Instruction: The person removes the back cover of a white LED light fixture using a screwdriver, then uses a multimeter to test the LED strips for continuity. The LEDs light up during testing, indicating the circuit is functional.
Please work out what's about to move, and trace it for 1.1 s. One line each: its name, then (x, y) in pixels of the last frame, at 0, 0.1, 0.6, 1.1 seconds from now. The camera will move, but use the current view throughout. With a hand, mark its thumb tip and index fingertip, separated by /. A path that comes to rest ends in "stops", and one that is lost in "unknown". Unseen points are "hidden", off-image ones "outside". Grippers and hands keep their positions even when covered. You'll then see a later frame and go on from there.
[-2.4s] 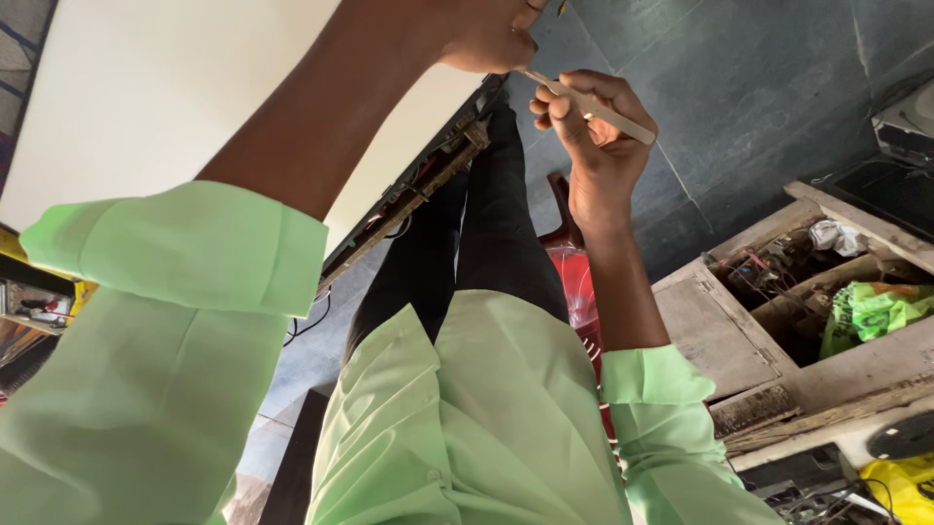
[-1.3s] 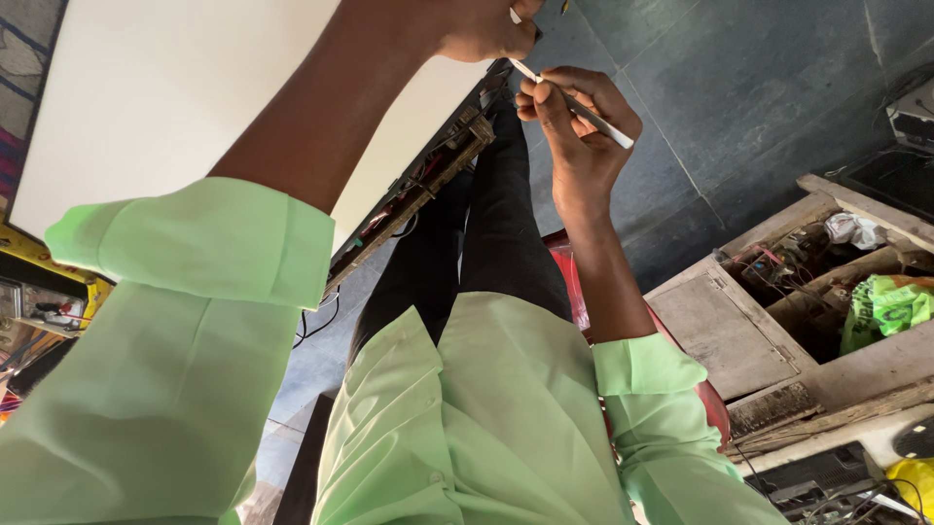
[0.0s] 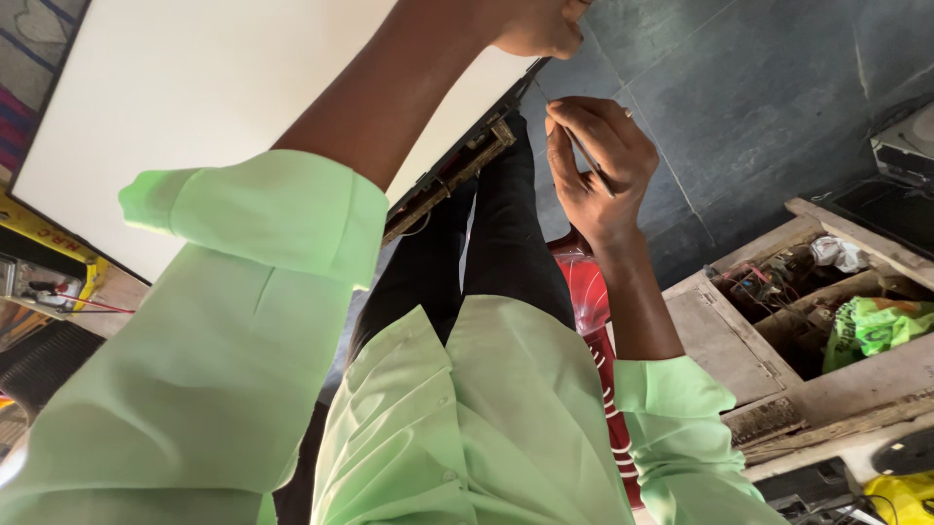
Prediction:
metal tweezers: (569, 134) (569, 135) (562, 150) (553, 156)
white diffuser sheet: (219, 88) (220, 95) (241, 103) (247, 101)
left hand: (557, 43)/(546, 35) (559, 43)/(538, 41) (549, 54)/(547, 36) (550, 63)/(553, 41)
right hand: (555, 116)/(554, 104) (553, 117)/(550, 106) (542, 126)/(536, 117) (537, 128)/(534, 119)

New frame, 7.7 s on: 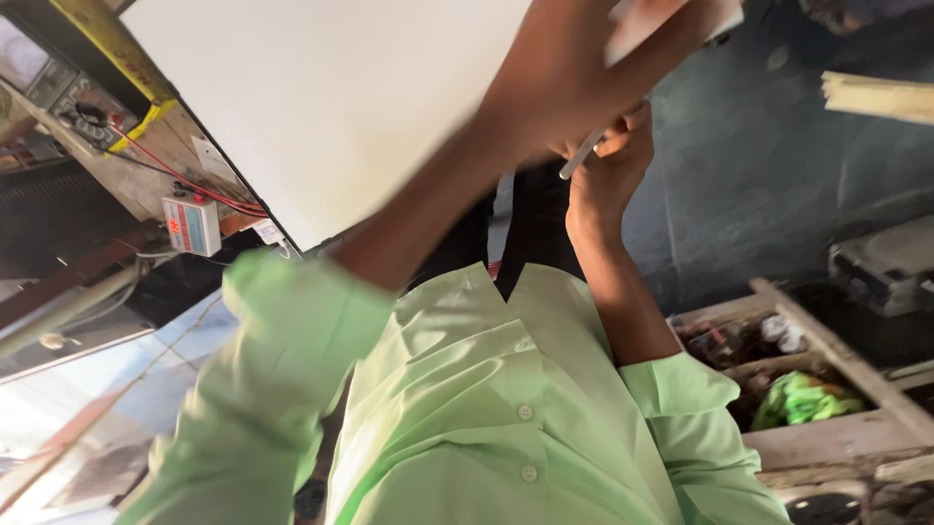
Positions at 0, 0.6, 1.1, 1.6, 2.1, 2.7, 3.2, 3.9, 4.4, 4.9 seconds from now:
metal tweezers: (584, 150) (533, 203) (456, 335) (289, 381) (234, 367) (392, 378) (566, 106) outside outside (561, 144)
white diffuser sheet: (358, 88) (347, 157) (287, 214) (234, 247) (220, 243) (203, 250) (181, 167) (236, 25) outside (335, 122)
left hand: (714, 17)/outside (422, 200)/(440, 186) (350, 220)/(375, 217) (302, 272)/(323, 261) (309, 287)/(320, 271) (285, 278)/(299, 237) (236, 178)/(281, 154) (152, 118)/(227, 75) outside (233, 265)/(222, 226)
right hand: (562, 123)/(596, 114) (499, 177)/(526, 168) (408, 302)/(403, 251) (255, 374)/(258, 329) (222, 366)/(200, 354) (376, 374)/(373, 339) (653, 68)/(530, 90) outside outside (576, 105)/(562, 92)

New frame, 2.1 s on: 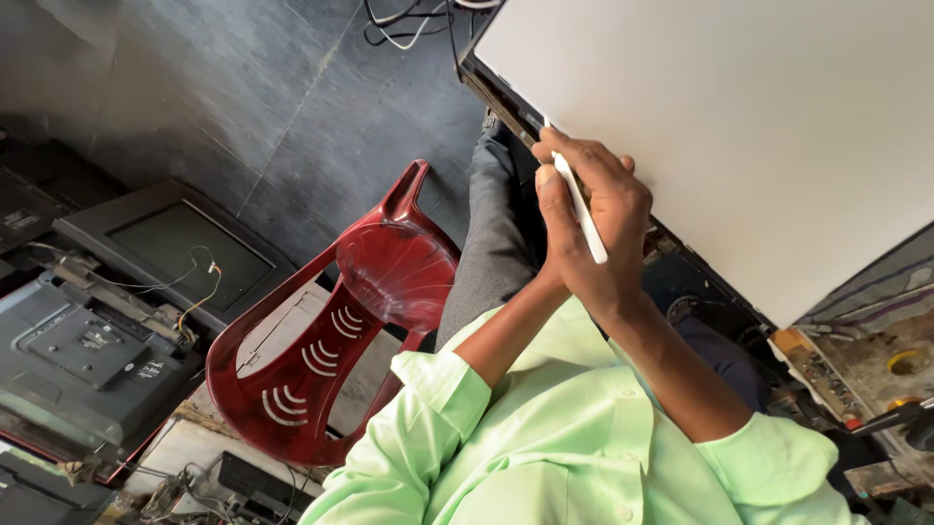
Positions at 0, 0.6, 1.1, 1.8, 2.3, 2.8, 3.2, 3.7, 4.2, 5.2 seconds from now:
metal tweezers: (575, 197) (774, 395) outside outside outside (887, 346) (852, 385) outside outside outside
white diffuser sheet: (737, 117) (810, 136) outside outside outside (929, 204) (886, 195) outside outside outside
left hand: (574, 181)/(616, 191) (742, 214)/(747, 191) outside outside outside (702, 137)/(720, 96) (634, 149)/(641, 124) (729, 112)/(735, 83) outside unknown
right hand: (551, 176)/(548, 136) (779, 383)/(743, 338) outside outside outside (929, 344)/(928, 329) (832, 343)/(828, 329) outside outside outside

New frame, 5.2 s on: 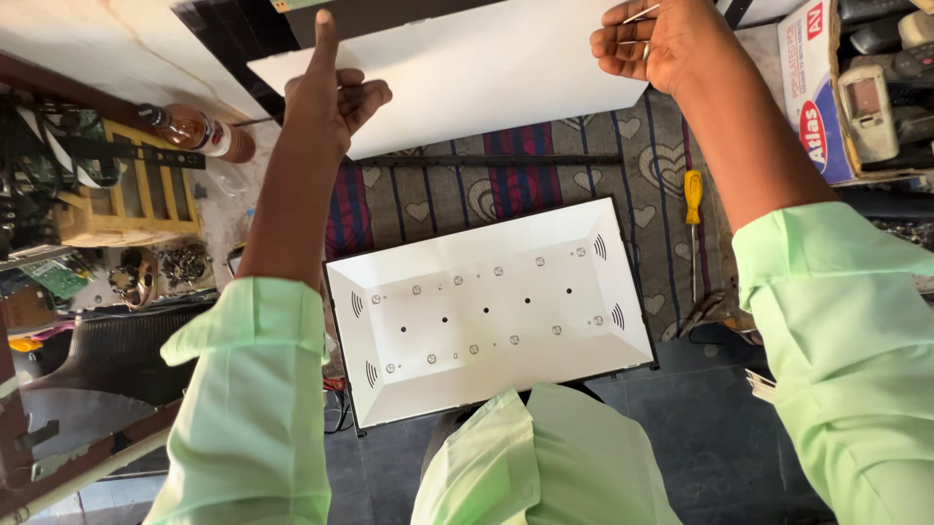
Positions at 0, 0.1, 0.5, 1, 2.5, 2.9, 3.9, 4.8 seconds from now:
metal tweezers: (641, 13) (645, 5) (693, 177) (672, 237) hidden hidden hidden hidden
yellow-handled screwdriver: (693, 213) (693, 213) (693, 213) (693, 213) (643, 271) (637, 259) (638, 260) (617, 273)
left hand: (321, 18)/(355, 76) (323, 5)/(355, 65) (341, 99)/(363, 131) (399, 329)/(399, 334) (519, 309)/(535, 285) (567, 293)/(597, 248) (584, 283)/(609, 255) (616, 268)/(615, 255)
right hand: outside/(620, 16) outside/(622, 8) (681, 137)/(664, 154) (665, 255)/(678, 278) (612, 267)/(618, 265) (613, 260)/(617, 261) (614, 260)/(618, 260) (637, 274)/(626, 262)

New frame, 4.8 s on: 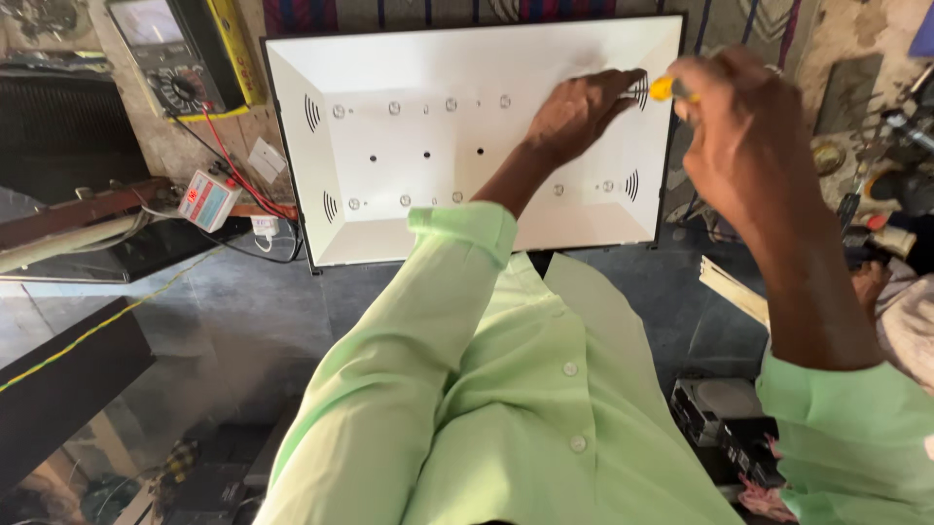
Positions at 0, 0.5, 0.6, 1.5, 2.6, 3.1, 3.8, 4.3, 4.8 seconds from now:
yellow-handled screwdriver: (664, 89) (662, 65) (664, 63) (664, 59) (468, 96) (484, 95) (476, 103) (452, 121) (329, 120)
left hand: (635, 95)/(639, 75) (640, 88)/(636, 67) (605, 88)/(625, 52) (556, 75)/(557, 74) (452, 122)/(458, 100) (469, 116)/(464, 102) (465, 121)/(469, 104) (472, 114)/(474, 102) (497, 89)/(490, 66)
right hand: (682, 98)/(675, 75) (672, 70)/(685, 51) (672, 83)/(666, 62) (670, 62)/(698, 45) (454, 101)/(468, 84) (481, 105)/(495, 92) (474, 119)/(469, 66) (448, 133)/(439, 127) (313, 134)/(313, 119)

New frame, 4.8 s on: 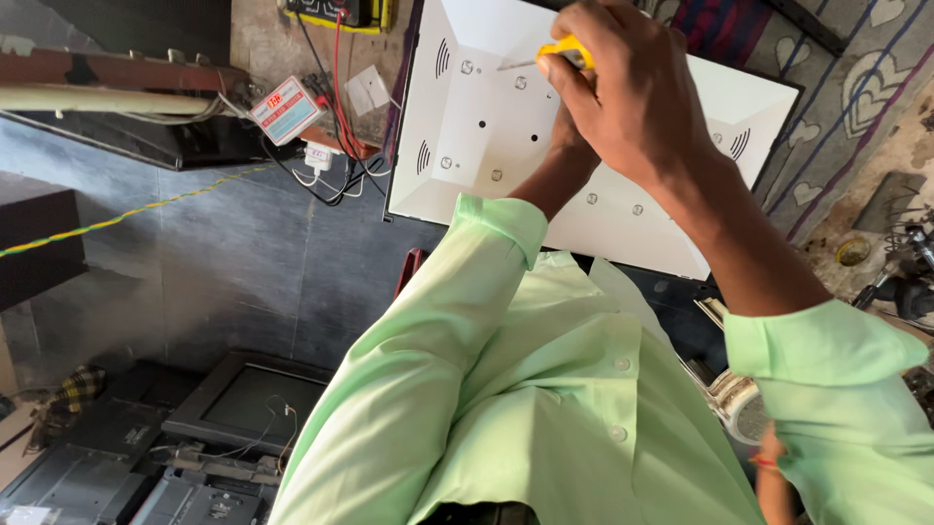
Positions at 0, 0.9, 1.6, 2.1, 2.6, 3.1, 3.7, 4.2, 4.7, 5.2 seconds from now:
yellow-handled screwdriver: (555, 54) (516, 51) (495, 53) (483, 54) (484, 43) (524, 114) (482, 180) (467, 206) (473, 205) (477, 192)
left hand: (631, 94)/(632, 70) (422, 121)/(419, 119) (393, 77)/(398, 91) (454, 81)/(455, 54) (473, 75)/(469, 61) (468, 70)/(476, 49) (481, 60)/(485, 41) (486, 68)/(485, 59) (487, 59)/(489, 49) unknown
right hand: (552, 60)/(570, 44) (506, 54)/(519, 38) unknown

